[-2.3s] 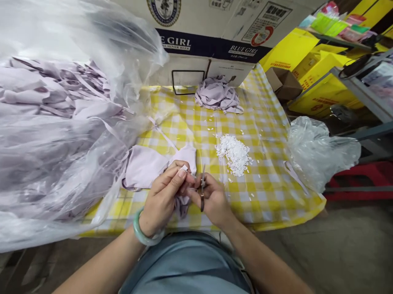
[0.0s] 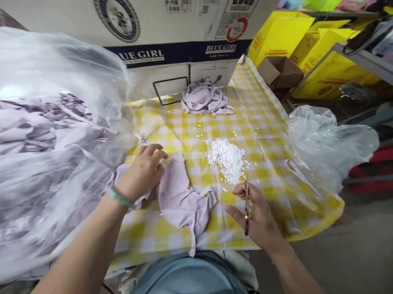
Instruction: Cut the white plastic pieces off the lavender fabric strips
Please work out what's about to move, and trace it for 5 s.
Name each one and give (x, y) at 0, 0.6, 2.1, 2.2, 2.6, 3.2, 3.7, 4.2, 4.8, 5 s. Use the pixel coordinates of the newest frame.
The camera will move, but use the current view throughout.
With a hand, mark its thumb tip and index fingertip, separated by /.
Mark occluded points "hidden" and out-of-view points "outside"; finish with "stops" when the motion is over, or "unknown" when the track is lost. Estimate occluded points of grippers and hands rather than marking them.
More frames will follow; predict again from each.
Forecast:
metal scissors: (247, 204) (176, 161) (171, 178) (172, 186) (194, 206) (195, 205) (200, 206) (228, 194) (196, 154) (210, 62)
lavender fabric piece with straps: (183, 200) (158, 182) (166, 218) (166, 225) (185, 210) (188, 210) (192, 213) (198, 210) (186, 161) (193, 87)
left hand: (172, 169)/(175, 168) (131, 164)/(123, 169) (154, 205)/(161, 219) (155, 194)/(161, 208) (174, 191)/(180, 203) (182, 195)/(189, 205) (188, 194)/(193, 204) (208, 186)/(209, 199) (171, 149)/(174, 150) (173, 104)/(176, 100)
right hand: (227, 204)/(236, 194) (169, 170)/(175, 163) (150, 204)/(160, 193) (148, 210)/(161, 197) (172, 222)/(195, 214) (173, 222)/(202, 221) (180, 216)/(208, 224) (213, 202)/(232, 210) (188, 164)/(186, 156) (209, 83)/(216, 71)

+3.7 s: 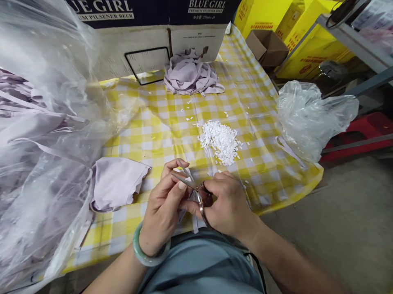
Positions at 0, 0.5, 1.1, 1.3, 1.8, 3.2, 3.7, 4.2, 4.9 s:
metal scissors: (198, 190) (225, 175) (189, 135) (196, 11) (136, 176) (174, 148) (202, 179) (209, 182) (214, 182)
lavender fabric piece with straps: (189, 198) (195, 195) (177, 147) (176, 59) (179, 72) stops
lavender fabric piece with straps: (117, 182) (117, 182) (117, 182) (117, 182) (94, 191) (147, 195) (167, 200) (163, 178) (168, 175)
left hand: (185, 179)/(191, 189) (205, 169)/(207, 182) (158, 130)/(163, 132) (153, 72)/(157, 67) (56, 186)/(70, 172) (143, 191)/(156, 200) (167, 171)/(177, 183) (195, 171)/(198, 186) (205, 172)/(210, 183)
right hand: (179, 204)/(209, 206) (211, 184)/(230, 190) (180, 148)/(178, 138) (197, 45)/(205, 26) (146, 182)/(139, 177) (156, 170)/(161, 162) (183, 189)/(196, 179) (193, 201)/(218, 192) (200, 194)/(222, 194)

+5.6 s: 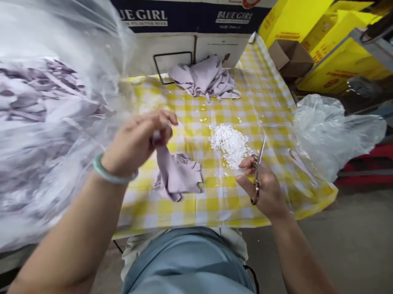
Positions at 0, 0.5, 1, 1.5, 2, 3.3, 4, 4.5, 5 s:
metal scissors: (257, 166) (198, 144) (174, 165) (175, 177) (174, 165) (137, 176) (156, 172) (206, 185) (209, 187)
lavender fabric piece with straps: (177, 172) (174, 150) (165, 154) (163, 152) (163, 151) (160, 160) (155, 166) (159, 158) (163, 158)
left hand: (171, 124)/(169, 139) (168, 169)/(170, 169) (149, 165)/(143, 175) (152, 175)/(147, 182) (155, 177)/(149, 181) (93, 180)/(105, 184) (134, 167)/(144, 184) (188, 173)/(193, 188) (196, 177)/(203, 188)
right hand: (233, 174)/(241, 169) (191, 153)/(194, 145) (164, 172)/(167, 165) (164, 179)/(170, 178) (163, 174)/(169, 169) (120, 188)/(129, 177) (133, 190)/(150, 176) (190, 197)/(213, 198) (193, 198)/(218, 202)

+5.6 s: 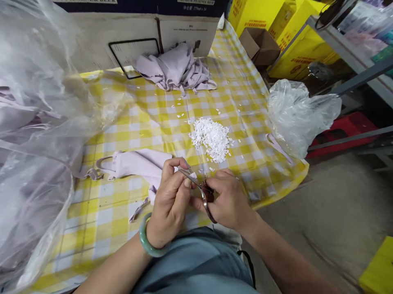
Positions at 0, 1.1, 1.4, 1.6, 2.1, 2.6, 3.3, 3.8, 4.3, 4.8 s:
metal scissors: (201, 187) (149, 114) outside (107, 90) (108, 118) (191, 158) (172, 165) (140, 163) (155, 157) (129, 154)
lavender fabric piece with straps: (144, 166) (164, 149) (156, 37) (165, 61) stops
lavender fabric piece with straps: hidden hidden hidden hidden hidden (138, 165) (149, 195) (112, 205) (126, 202) (109, 209)
left hand: (187, 179)/(195, 192) (128, 113)/(135, 114) (135, 89)/(133, 64) (51, 143)/(66, 132) unknown
right hand: (187, 196)/(211, 201) (148, 121)/(145, 114) (152, 18)/outside (104, 103)/(114, 92) (74, 125)/(101, 114) (177, 164)/(184, 155) (166, 174)/(172, 171) (124, 173)/(129, 158) (137, 172)/(135, 158) (91, 180)/(119, 164)

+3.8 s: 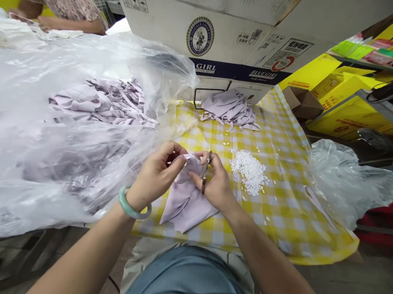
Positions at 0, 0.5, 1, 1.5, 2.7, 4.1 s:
metal scissors: (206, 170) (217, 170) (216, 163) (201, 180) (241, 206) (235, 191)
lavender fabric piece with straps: (187, 192) (193, 194) (195, 193) (188, 217) (209, 188) (197, 206)
left hand: (186, 156)/(185, 158) (185, 188)/(184, 195) (193, 189)/(204, 195) (192, 173)/(198, 188) (236, 193)/(242, 204) (194, 167)/(199, 168)
right hand: (194, 173)/(201, 164) (202, 176)/(204, 166) (194, 171)/(203, 167) (181, 192)/(187, 190) (228, 211)/(247, 220) (223, 195)/(233, 191)

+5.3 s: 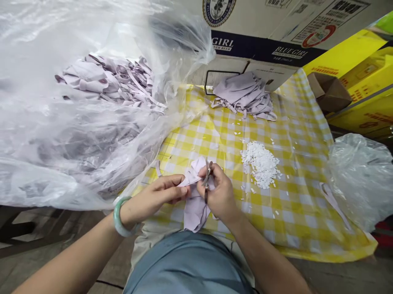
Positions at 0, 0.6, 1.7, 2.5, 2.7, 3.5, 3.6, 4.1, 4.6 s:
metal scissors: (208, 176) (231, 184) (239, 192) (214, 208) (228, 155) (167, 109) (170, 113) (251, 143) (202, 157)
lavender fabric piece with straps: (196, 196) (203, 207) (207, 187) (199, 199) (218, 155) (245, 88) stops
bunch of lavender fabric pieces: hidden hidden hidden hidden hidden (119, 85) (122, 83) (189, 148) (186, 152)
left hand: (189, 187)/(189, 198) (215, 167)/(219, 183) (236, 178)/(240, 192) (194, 202)/(206, 183) (224, 147)/(229, 144) unknown
right hand: (198, 183)/(200, 176) (214, 187)/(223, 183) (228, 194)/(246, 205) (216, 217)/(216, 197) (226, 159)/(228, 150) (158, 119)/(169, 111) (158, 121)/(170, 114) (232, 144)/(240, 142) (198, 163)/(204, 158)

